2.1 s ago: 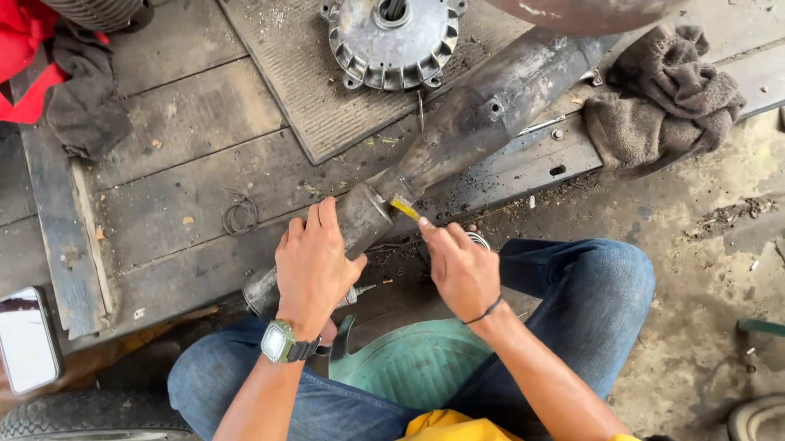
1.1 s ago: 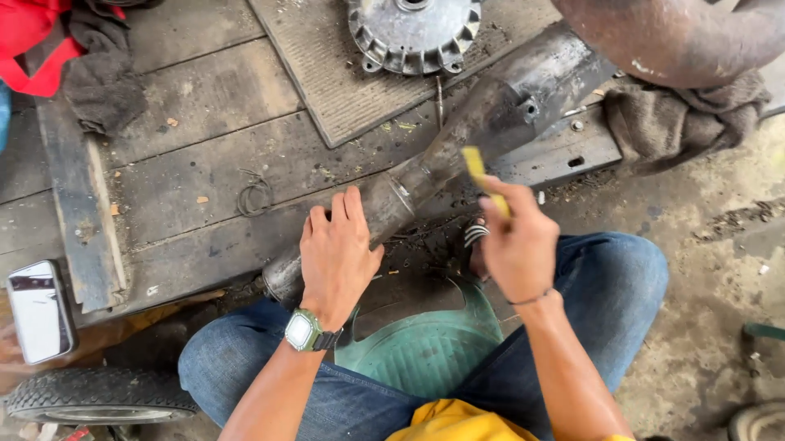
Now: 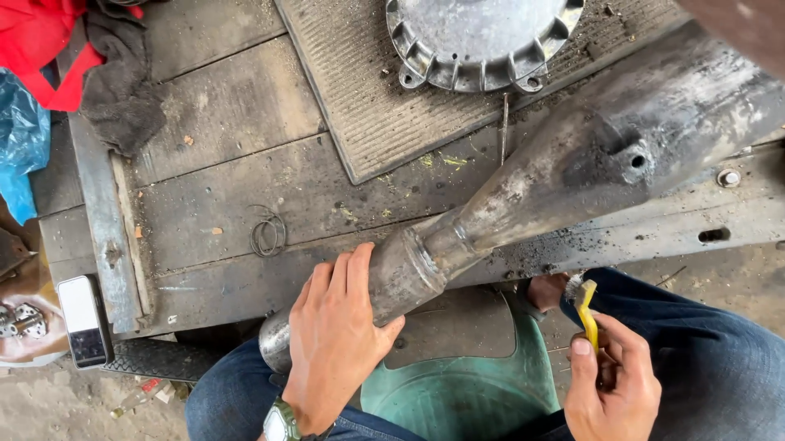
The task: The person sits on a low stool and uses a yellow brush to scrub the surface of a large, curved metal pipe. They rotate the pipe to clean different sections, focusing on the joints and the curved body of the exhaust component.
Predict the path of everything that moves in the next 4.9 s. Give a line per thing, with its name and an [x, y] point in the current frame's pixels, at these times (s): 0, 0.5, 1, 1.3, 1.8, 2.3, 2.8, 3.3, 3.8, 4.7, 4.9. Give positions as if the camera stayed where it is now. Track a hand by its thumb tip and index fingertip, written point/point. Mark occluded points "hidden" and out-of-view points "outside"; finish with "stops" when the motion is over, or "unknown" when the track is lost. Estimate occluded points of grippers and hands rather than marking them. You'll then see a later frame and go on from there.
curved metal exhaust pipe: [638, 129] [637, 136] [634, 127] [648, 133] [646, 138] [642, 126] [650, 143] [687, 168] [712, 166] outside outside
yellow wire brush: [590, 326] [434, 255] [428, 260] [421, 248] [438, 240] [576, 270] [709, 258] [641, 277] [649, 268] outside outside
left hand: [400, 322]/[367, 250] [396, 317]/[368, 251] [397, 312]/[363, 250] [401, 312]/[367, 251] [402, 314]/[370, 253] [389, 315]/[364, 245] [388, 333]/[354, 248] [413, 395]/[368, 294] outside/[380, 323] outside outside/[493, 390]
right hand: [583, 337]/[596, 316] [481, 332]/[441, 258] [472, 322]/[440, 264] [493, 309]/[438, 253] [523, 319]/[456, 241] [605, 310]/[581, 253] [696, 287]/[676, 250] [674, 260]/[661, 239] [684, 266]/[676, 253] outside outside

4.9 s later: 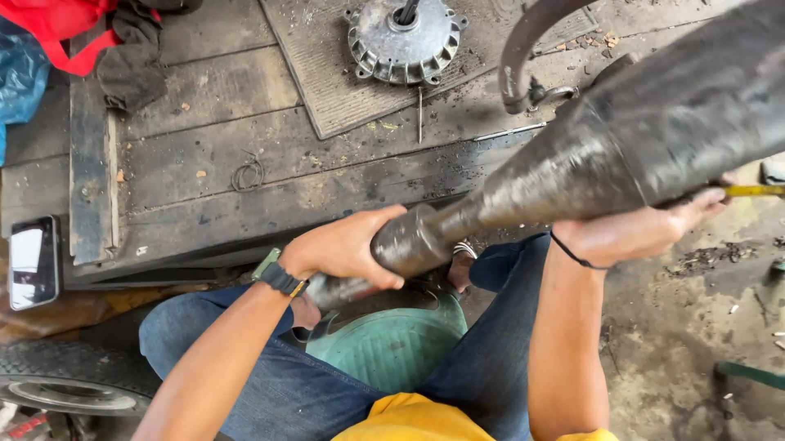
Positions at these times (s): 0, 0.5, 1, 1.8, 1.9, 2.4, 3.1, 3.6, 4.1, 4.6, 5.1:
curved metal exhaust pipe: [638, 141] [577, 54] [557, 21] [562, 35] [567, 38] [562, 30] [576, 53] [584, 64] [579, 51] [580, 55] [587, 66]
yellow wire brush: [748, 191] [677, 115] [561, 123] [373, 142] [364, 131] [378, 157] [371, 141] [400, 191] [366, 130] [388, 164] [398, 175]
left hand: [400, 287]/[418, 229] [381, 216]/[368, 152] [371, 198]/[335, 139] [368, 200]/[335, 143] [371, 205]/[338, 144] [375, 204]/[339, 146] [373, 207]/[340, 150] [377, 212]/[345, 151] [377, 212]/[344, 151] [378, 209]/[345, 150] [387, 211]/[351, 155]
right hand: [701, 194]/[727, 194] [672, 132]/[710, 131] [560, 120]/[550, 107] [411, 210]/[383, 146] [407, 202]/[377, 135] [417, 211]/[396, 159] [408, 224]/[380, 148] [437, 265]/[412, 197] [413, 204]/[377, 136] [414, 219]/[406, 166] [425, 228]/[401, 181]

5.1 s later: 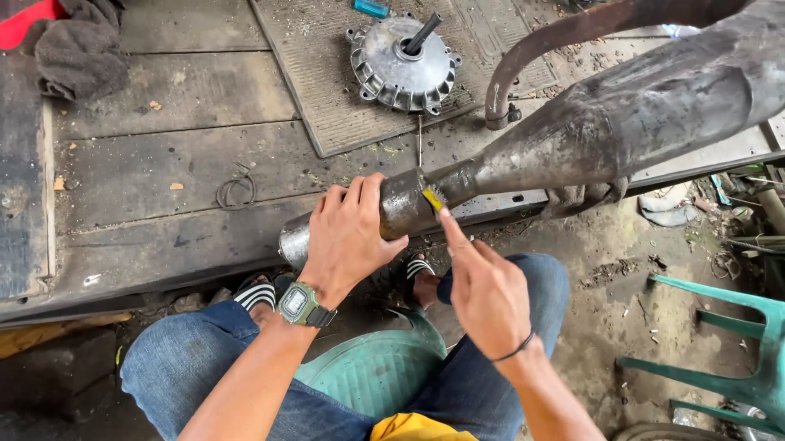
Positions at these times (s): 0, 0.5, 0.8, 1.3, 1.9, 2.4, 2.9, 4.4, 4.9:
curved metal exhaust pipe: [616, 125] [609, 90] [601, 85] [599, 92] [599, 87] [600, 89] [598, 91] [601, 85] [599, 82]
yellow wire brush: [435, 203] [443, 204] [470, 185] [469, 202] [474, 201] [457, 209] [456, 217] [451, 205] [443, 211]
right hand: [459, 255]/[441, 210] [462, 237]/[453, 216] [487, 215]/[475, 192] [475, 220]/[467, 203] [480, 216]/[463, 205] [471, 226]/[450, 220] [473, 238]/[452, 235] [466, 224]/[442, 231] [453, 233]/[433, 238]

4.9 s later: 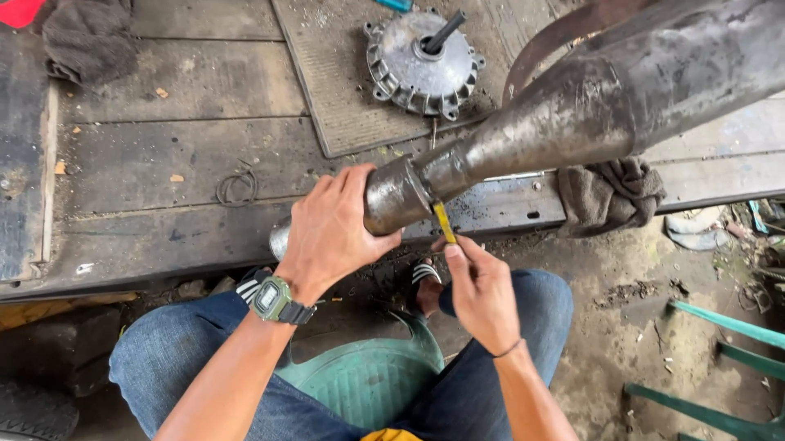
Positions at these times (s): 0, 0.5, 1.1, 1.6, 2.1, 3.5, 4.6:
curved metal exhaust pipe: [632, 98] [629, 96] [624, 92] [623, 100] [627, 101] [617, 77] [501, 119]
yellow wire brush: [445, 225] [451, 223] [451, 227] [449, 222] [437, 207] [561, 204] [577, 148]
left hand: [408, 235]/[372, 171] [407, 234]/[370, 171] [409, 233]/[370, 172] [410, 232]/[371, 172] [401, 234]/[369, 171] [379, 239]/[350, 181] [394, 292]/[343, 201]
right hand: [454, 250]/[433, 253] [463, 248]/[441, 251] [466, 249]/[441, 255] [464, 239]/[439, 244] [450, 232]/[442, 203] [547, 225]/[542, 206] [477, 210]/[548, 112]

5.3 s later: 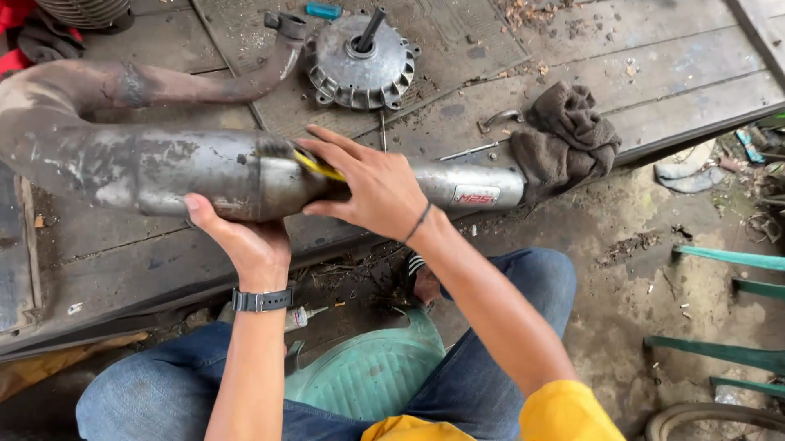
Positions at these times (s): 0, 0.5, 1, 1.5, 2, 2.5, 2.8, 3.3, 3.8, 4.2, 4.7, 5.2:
curved metal exhaust pipe: [239, 175] [244, 211] [292, 218] [305, 217] [294, 215] [294, 209] [295, 207] [295, 202] [299, 200] [300, 205] stops
yellow wire brush: [319, 167] [522, 215] [516, 161] [518, 164] [505, 175] [449, 201] [391, 183] [382, 150] [378, 143] [309, 162] [334, 223] [360, 216]
left hand: [182, 184]/[214, 149] [211, 218]/[232, 192] [279, 231]/[304, 223] [338, 254]/[283, 200] [331, 252]/[281, 179] [331, 246]/[280, 177] [329, 248]/[287, 170] [327, 244]/[284, 166] [329, 242]/[288, 167] [329, 246]/[286, 170] [309, 256]/[268, 177] [302, 253]/[266, 183]
right hand: [301, 215]/[302, 143] [479, 213]/[502, 207] [504, 173]/[504, 169] [511, 189]/[525, 160] [505, 194]/[499, 184] [451, 217]/[456, 195] [418, 230]/[407, 185] [417, 183]/[399, 158] [415, 163]/[395, 147] [362, 184]/[333, 163] [363, 256]/[345, 218] [383, 252]/[369, 221]

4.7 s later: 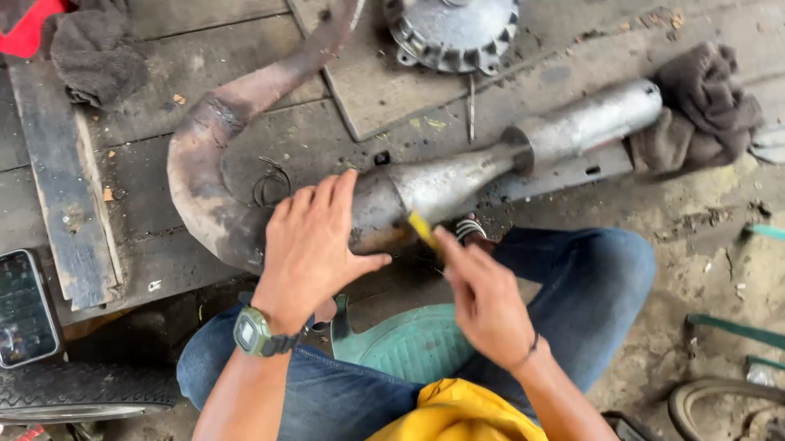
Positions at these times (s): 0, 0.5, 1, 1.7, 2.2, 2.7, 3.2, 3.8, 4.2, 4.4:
curved metal exhaust pipe: [374, 208] [380, 210] [380, 207] [428, 196] [447, 191] [434, 190] stops
yellow wire brush: [424, 233] [445, 216] [474, 201] [469, 199] [523, 160] [547, 128] [538, 133] [545, 132] [521, 142] [506, 154]
left hand: [390, 262]/[350, 171] [386, 262]/[348, 179] [384, 259]/[351, 179] [454, 239]/[403, 169] [462, 235]/[412, 160] [453, 230]/[406, 153] stops
right hand: [455, 271]/[438, 229] [465, 255]/[456, 225] [474, 238]/[481, 213] [489, 239]/[480, 207] [540, 188]/[527, 163] [578, 132]/[561, 123] [579, 138]/[552, 133] [581, 136]/[558, 124] [555, 156]/[540, 133] [545, 187]/[521, 157]

